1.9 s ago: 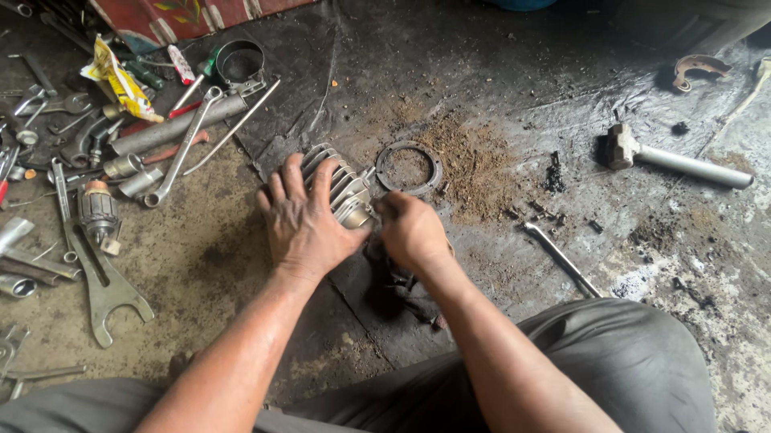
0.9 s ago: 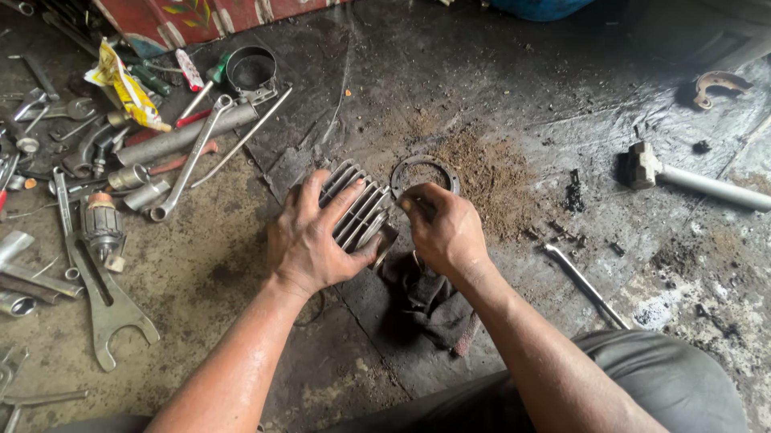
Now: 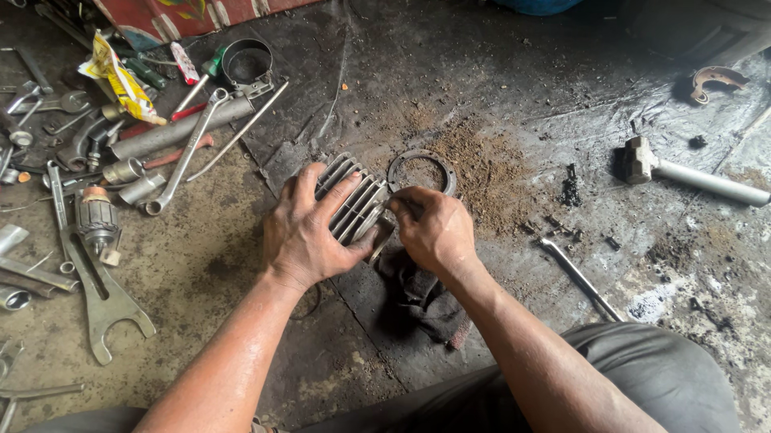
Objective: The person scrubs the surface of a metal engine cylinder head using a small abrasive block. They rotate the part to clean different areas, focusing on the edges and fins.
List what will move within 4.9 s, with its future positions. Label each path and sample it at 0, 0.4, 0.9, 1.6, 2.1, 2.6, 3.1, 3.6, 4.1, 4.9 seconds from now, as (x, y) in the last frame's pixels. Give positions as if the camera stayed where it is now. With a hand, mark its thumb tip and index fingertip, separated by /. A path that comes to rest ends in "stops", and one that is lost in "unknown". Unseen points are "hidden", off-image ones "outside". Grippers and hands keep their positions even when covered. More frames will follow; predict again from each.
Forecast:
small flat metal scraper blade: (394, 204) (394, 199) (387, 203) (386, 206) (381, 215) (390, 209) (399, 206) (408, 202) (408, 203) (391, 204)
right hand: (396, 204)/(395, 202) (402, 200)/(400, 198) (392, 202)/(395, 199) (393, 206)/(391, 202) (390, 208)/(389, 206) (385, 212)/(396, 204) (379, 224)/(388, 227) (404, 204)/(410, 202) (404, 199)/(403, 198) (399, 205)/(392, 200)

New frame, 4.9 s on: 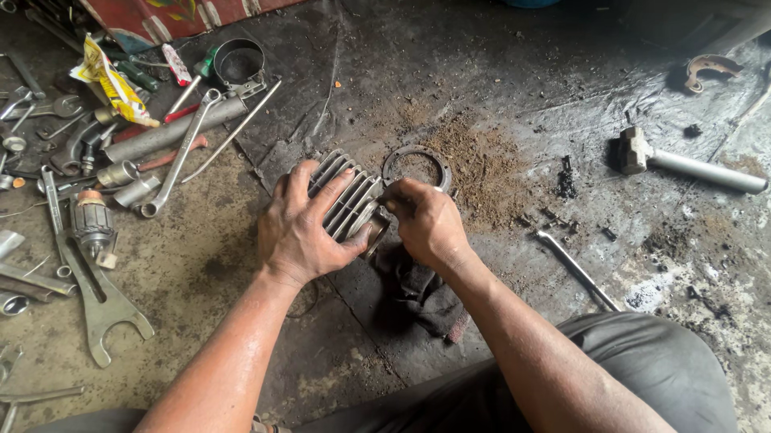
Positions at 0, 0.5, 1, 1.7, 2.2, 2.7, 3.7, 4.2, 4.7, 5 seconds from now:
finned metal engine cylinder: (345, 204) (343, 204) (344, 206) (344, 206) (344, 206) (336, 191) (346, 197) (347, 191) (348, 206) (345, 206)
small flat metal scraper blade: (384, 202) (383, 202) (385, 214) (384, 208) hidden hidden hidden hidden hidden (410, 191)
dark dirty rag: (419, 292) (419, 292) (419, 292) (419, 292) (419, 292) (376, 225) (369, 253) (403, 200) (356, 353) (356, 353)
left hand: (365, 229)/(347, 171) (365, 230)/(346, 174) (365, 230)/(344, 174) (364, 232)/(346, 173) (366, 231)/(346, 175) (343, 181)/(312, 141) (331, 183)/(318, 154) (329, 183)/(322, 155) (326, 181)/(316, 156) (325, 182)/(313, 158)
right hand: (393, 203)/(386, 198) (392, 202)/(382, 197) (395, 209)/(388, 202) (394, 206)/(388, 204) (409, 235)/(426, 230) (379, 239)/(398, 200) (357, 292)/(367, 289) (381, 247)/(383, 239) (405, 243)/(404, 236) (428, 198)/(401, 171)

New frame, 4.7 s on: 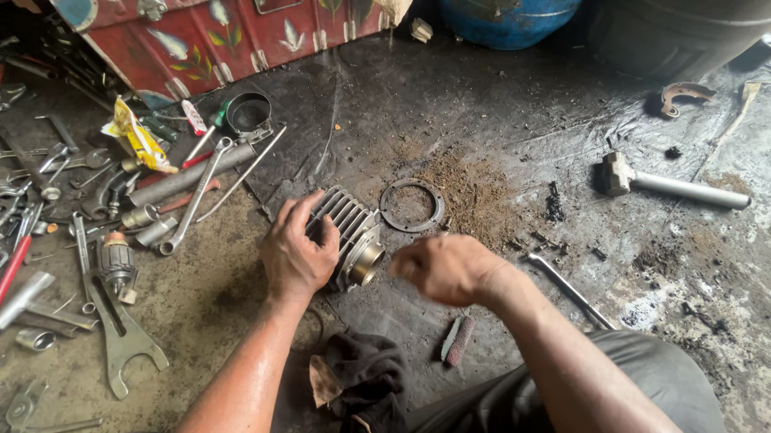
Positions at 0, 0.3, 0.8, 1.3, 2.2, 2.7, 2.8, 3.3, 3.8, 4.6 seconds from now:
small flat metal scraper blade: hidden (400, 221) (397, 227) (379, 225) (380, 223) (393, 226) (396, 228) (410, 215) (395, 211) (388, 211)
left hand: (323, 215)/(314, 193) (322, 216)/(311, 195) (337, 223)/(334, 199) (338, 217)/(332, 195) (338, 219)/(333, 197) (330, 213)/(326, 193) (329, 212)/(325, 195) (330, 220)/(320, 202) stops
right hand: (396, 270)/(398, 263) (417, 228)/(392, 203) (414, 218)/(408, 208) (407, 213)/(394, 216) (399, 220)/(388, 229) (407, 214)/(407, 208) (405, 221)/(406, 207) (406, 224)/(422, 180) (392, 229)/(409, 171) (387, 229)/(401, 176)

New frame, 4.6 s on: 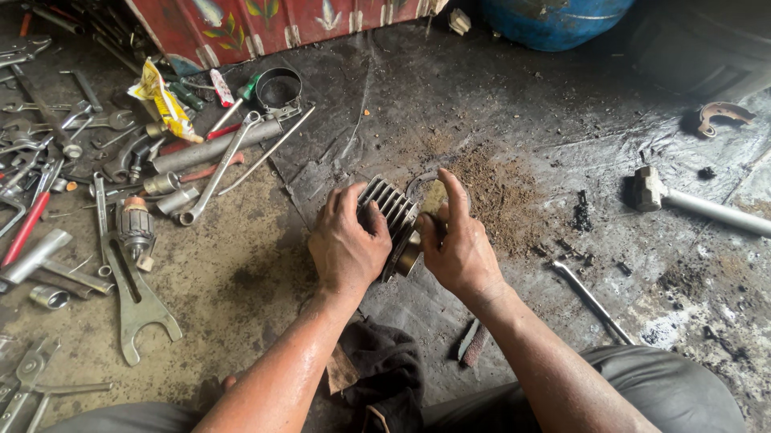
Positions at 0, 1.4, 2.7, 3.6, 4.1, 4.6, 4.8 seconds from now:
small flat metal scraper blade: (431, 203) (439, 216) (424, 218) (440, 226) (433, 227) stops
right hand: (428, 221)/(450, 169) (420, 236)/(442, 201) (423, 229)/(431, 189) (441, 230)/(440, 219) (438, 224)/(434, 219) (437, 235)/(441, 229) (432, 282)/(427, 281)

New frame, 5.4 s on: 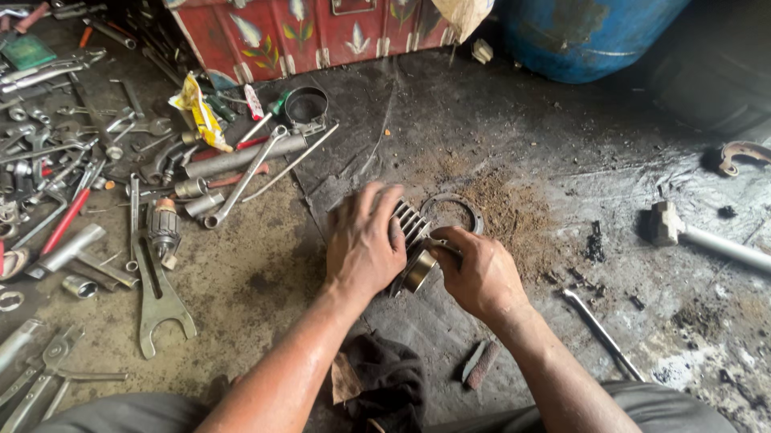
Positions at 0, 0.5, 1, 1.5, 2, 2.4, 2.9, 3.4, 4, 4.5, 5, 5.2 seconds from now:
small flat metal scraper blade: (436, 244) hidden hidden hidden hidden hidden hidden hidden (440, 247) (480, 220) (447, 274) (440, 265)
left hand: (394, 223)/(393, 191) (397, 287)/(442, 226) (397, 291)/(434, 229) (400, 291)/(434, 229) (397, 289)/(437, 227) (400, 291)/(439, 232) (396, 287)/(435, 246) (388, 281)/(433, 239) (408, 240)/(412, 193) (408, 220)/(364, 196) (405, 225)/(415, 210) (406, 226)/(413, 211)
right hand: (438, 249)/(434, 237) (437, 251)/(433, 239) (440, 250)/(434, 247) (440, 248)/(436, 247) (438, 249)/(434, 249) (433, 251)/(432, 243) (430, 265)/(432, 256) (433, 257)/(432, 252) (437, 256)/(440, 243) (478, 219)/(478, 215) (452, 286)/(442, 265) (447, 278)/(442, 267)

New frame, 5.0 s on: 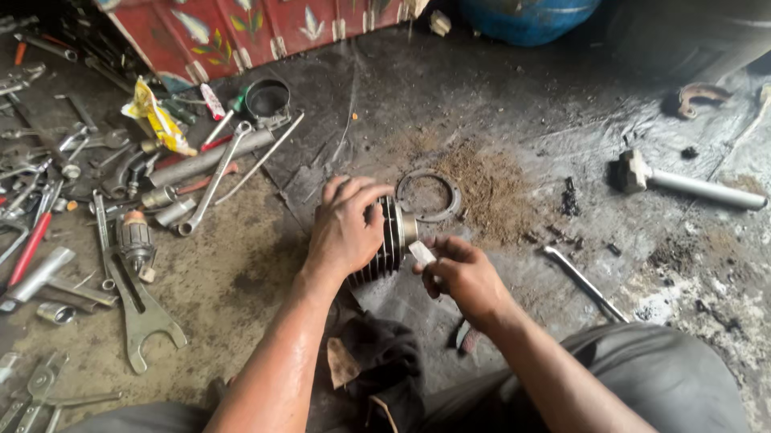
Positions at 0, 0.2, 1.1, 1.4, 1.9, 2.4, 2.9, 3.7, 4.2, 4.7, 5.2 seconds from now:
finned metal engine cylinder: (376, 238) (375, 240) (379, 240) (378, 240) (398, 247) (381, 245) (380, 240) (378, 237) (379, 238) stops
small flat metal scraper blade: (423, 254) (415, 246) (416, 249) (418, 238) (427, 258) (411, 242) (481, 271) stops
reddish folded sandpaper piece: (467, 338) (467, 338) (467, 338) (467, 338) (467, 338) (467, 338) (467, 338) (402, 253) (400, 226) (405, 239) (400, 231)
left hand: (377, 210)/(385, 194) (377, 211)/(383, 196) (384, 209)/(382, 194) (383, 211)/(383, 196) (397, 219)/(395, 205) (381, 214)/(381, 199) (380, 210)/(380, 195) (384, 210)/(381, 197) (386, 217)/(383, 205) stops
right hand: (429, 264)/(418, 246) (424, 257)/(418, 247) (409, 253)/(414, 248) (407, 236)/(416, 240) (416, 257)/(424, 250) (410, 247)/(422, 258) (447, 317)/(488, 312) (412, 230)/(418, 228) (407, 208)/(415, 208) (408, 195)/(412, 201) (408, 201)/(413, 208)

